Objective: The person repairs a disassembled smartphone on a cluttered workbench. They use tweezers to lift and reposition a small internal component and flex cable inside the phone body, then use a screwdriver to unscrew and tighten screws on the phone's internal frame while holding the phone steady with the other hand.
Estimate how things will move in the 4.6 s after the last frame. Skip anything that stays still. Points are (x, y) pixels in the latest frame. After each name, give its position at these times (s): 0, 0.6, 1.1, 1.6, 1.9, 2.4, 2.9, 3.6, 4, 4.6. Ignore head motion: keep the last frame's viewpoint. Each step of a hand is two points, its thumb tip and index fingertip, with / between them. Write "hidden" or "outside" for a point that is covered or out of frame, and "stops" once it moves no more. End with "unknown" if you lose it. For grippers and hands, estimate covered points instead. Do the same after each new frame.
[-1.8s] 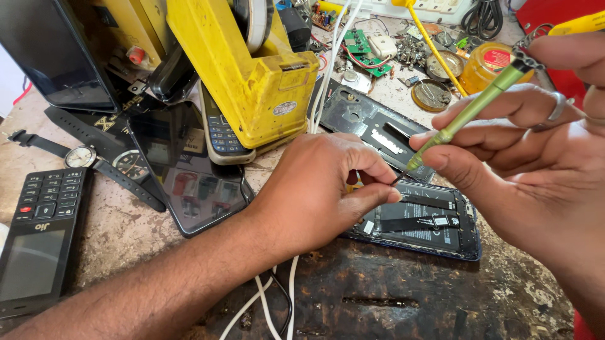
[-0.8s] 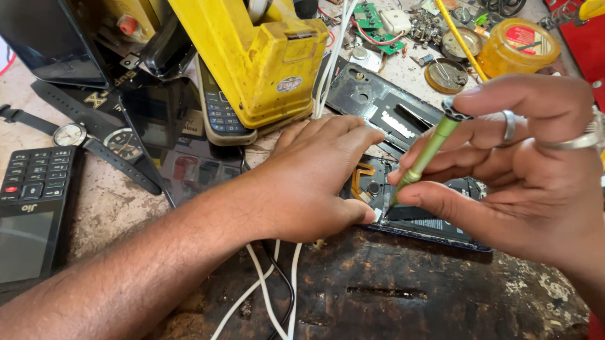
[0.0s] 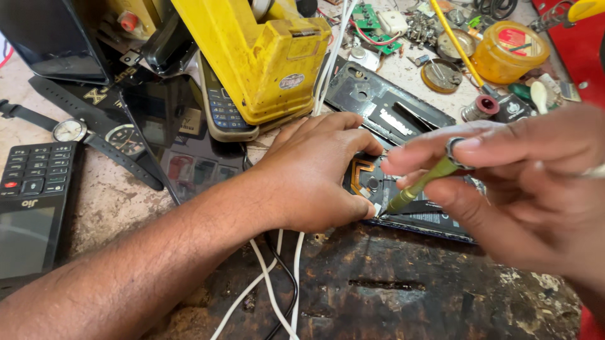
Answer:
green precision screwdriver: (425, 181) (433, 192) (439, 188) (438, 179) (431, 189) (434, 179) (437, 186) (433, 192) (430, 197) (484, 91)
left hand: (372, 214)/(381, 146) (365, 214)/(374, 150) (369, 215)/(375, 148) (369, 216)/(375, 149) (368, 216)/(373, 150) (370, 217)/(378, 150) (368, 216)/(376, 149) (367, 216)/(374, 152) (366, 214)/(374, 153) (318, 149)/(343, 129)
right hand: (434, 200)/(451, 136) (422, 216)/(455, 168) (417, 216)/(444, 177) (430, 196)/(480, 151) (412, 216)/(467, 165) (425, 210)/(492, 166) (421, 212)/(480, 168) (404, 221)/(462, 170) (403, 217)/(467, 180) (453, 117)/(457, 102)

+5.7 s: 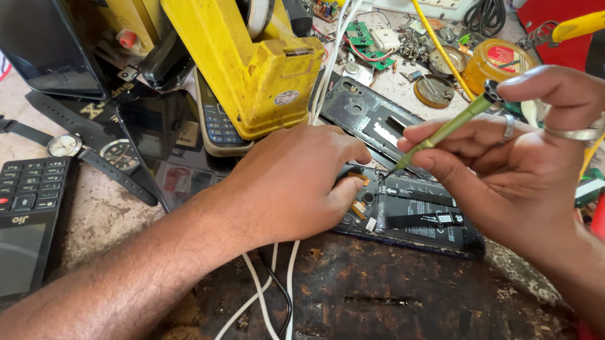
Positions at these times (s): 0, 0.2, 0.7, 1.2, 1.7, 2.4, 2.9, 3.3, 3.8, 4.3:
green precision screwdriver: (444, 131) (439, 145) (435, 147) (435, 147) (434, 146) (433, 151) (432, 152) (430, 154) (430, 155) (425, 159)
left hand: (360, 186)/(361, 163) (364, 206)/(361, 162) (360, 186)/(363, 169) (351, 180)/(364, 170) (361, 195)/(366, 174) (370, 229)/(367, 176) (377, 221)/(365, 180) (380, 226)/(362, 179) stops
right hand: (432, 159)/(482, 101) (424, 174)/(426, 143) (424, 173)/(474, 109) (422, 177)/(436, 128) (422, 174)/(458, 111) (419, 176)/(473, 111) (419, 179)/(477, 112) (418, 181)/(475, 120) (421, 182)/(470, 121) (408, 186)/(451, 128)

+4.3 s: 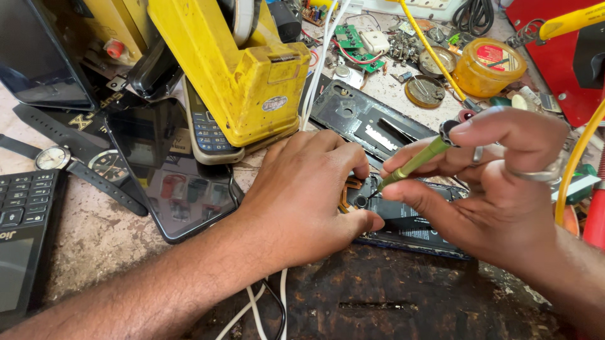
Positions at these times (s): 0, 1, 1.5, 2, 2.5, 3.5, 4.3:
green precision screwdriver: (417, 161) (421, 162) (410, 161) (409, 164) (409, 167) (404, 108) (406, 113)
left hand: (377, 229)/(357, 179) (365, 222)/(358, 178) (367, 220)/(356, 181) (369, 221)/(360, 179) (368, 221)/(356, 180) (322, 168)/(337, 155) (333, 181)/(343, 174)
right hand: (401, 188)/(441, 128) (399, 189)/(450, 133) (405, 192)/(444, 142) (400, 189)/(443, 132) (398, 185)/(453, 127) (394, 137)/(436, 70) (394, 142)/(437, 71)

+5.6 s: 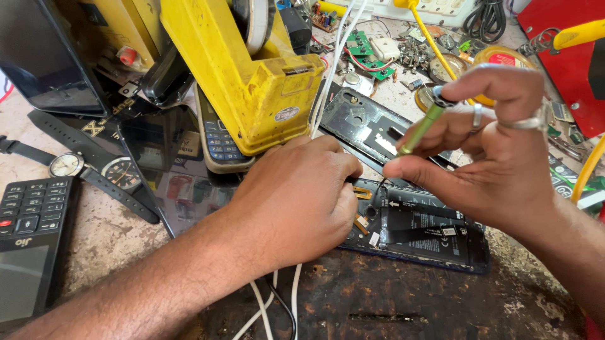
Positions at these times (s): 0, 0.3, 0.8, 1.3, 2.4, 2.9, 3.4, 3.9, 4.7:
green precision screwdriver: (418, 132) (423, 147) (422, 142) (415, 143) (428, 138) (419, 139) (412, 141) (413, 139) (411, 116)
left hand: (339, 190)/(357, 178) (335, 176)/(354, 167) (335, 176)/(354, 167) (348, 196)/(375, 179) (336, 260)/(352, 127) (330, 256)/(356, 122) (328, 244)/(356, 122) (328, 247)/(357, 112) (333, 248)/(356, 103)
right hand: (400, 165)/(451, 90) (419, 161)/(475, 116) (422, 158)/(463, 106) (411, 171)/(409, 152) (410, 165)/(451, 101) (410, 163)/(459, 105) (406, 168)/(444, 111) (400, 171)/(449, 104) (391, 143)/(444, 70)

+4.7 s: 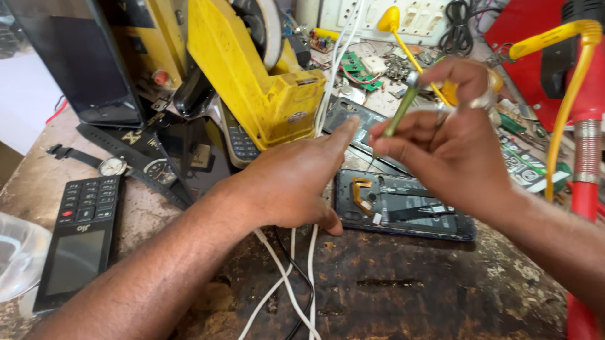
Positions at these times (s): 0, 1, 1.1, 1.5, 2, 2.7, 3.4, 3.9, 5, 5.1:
green precision screwdriver: (398, 116) (374, 129) (373, 127) (373, 127) (371, 129) (371, 131) (370, 132) (378, 165) (380, 178) (370, 175)
left hand: (340, 232)/(353, 109) (323, 203)/(336, 112) (308, 193)/(323, 142) (305, 172)/(325, 159) (318, 172)/(329, 167) (340, 227)/(341, 166) (338, 227)/(339, 168) (332, 229)/(338, 168) (336, 227)/(341, 156) (332, 225)/(339, 163)
right hand: (383, 139)/(421, 78) (368, 141)/(401, 94) (366, 147)/(395, 97) (363, 149)/(394, 96) (364, 149)/(395, 101) (361, 154)/(395, 105) (357, 154)/(393, 100) (378, 195)/(411, 131) (369, 202)/(396, 132) (373, 200)/(394, 135)

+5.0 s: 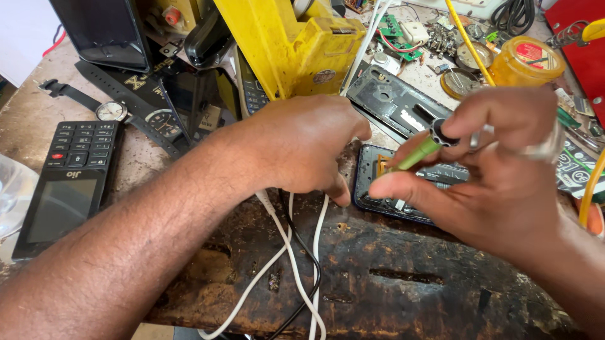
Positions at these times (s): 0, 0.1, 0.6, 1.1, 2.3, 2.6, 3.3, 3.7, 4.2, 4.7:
green precision screwdriver: (412, 159) (401, 154) (398, 160) (403, 161) (455, 163) (455, 170) (497, 113) (512, 101) (525, 90) (544, 95)
left hand: (350, 208)/(365, 132) (346, 206)/(362, 140) (345, 214)/(356, 151) (349, 215)/(358, 146) (348, 220)/(362, 138) (345, 217)/(358, 140) (340, 143)/(342, 135) (334, 137)/(341, 127) (419, 127)/(413, 121) (436, 116)/(443, 110)
right hand: (394, 185)/(442, 106) (399, 183)/(440, 108) (404, 188)/(437, 134) (396, 189)/(433, 126) (429, 183)/(441, 170) (419, 195)/(435, 176) (470, 124)/(487, 108) (495, 103)/(509, 74) (489, 100)/(475, 95) (530, 109)/(535, 65)

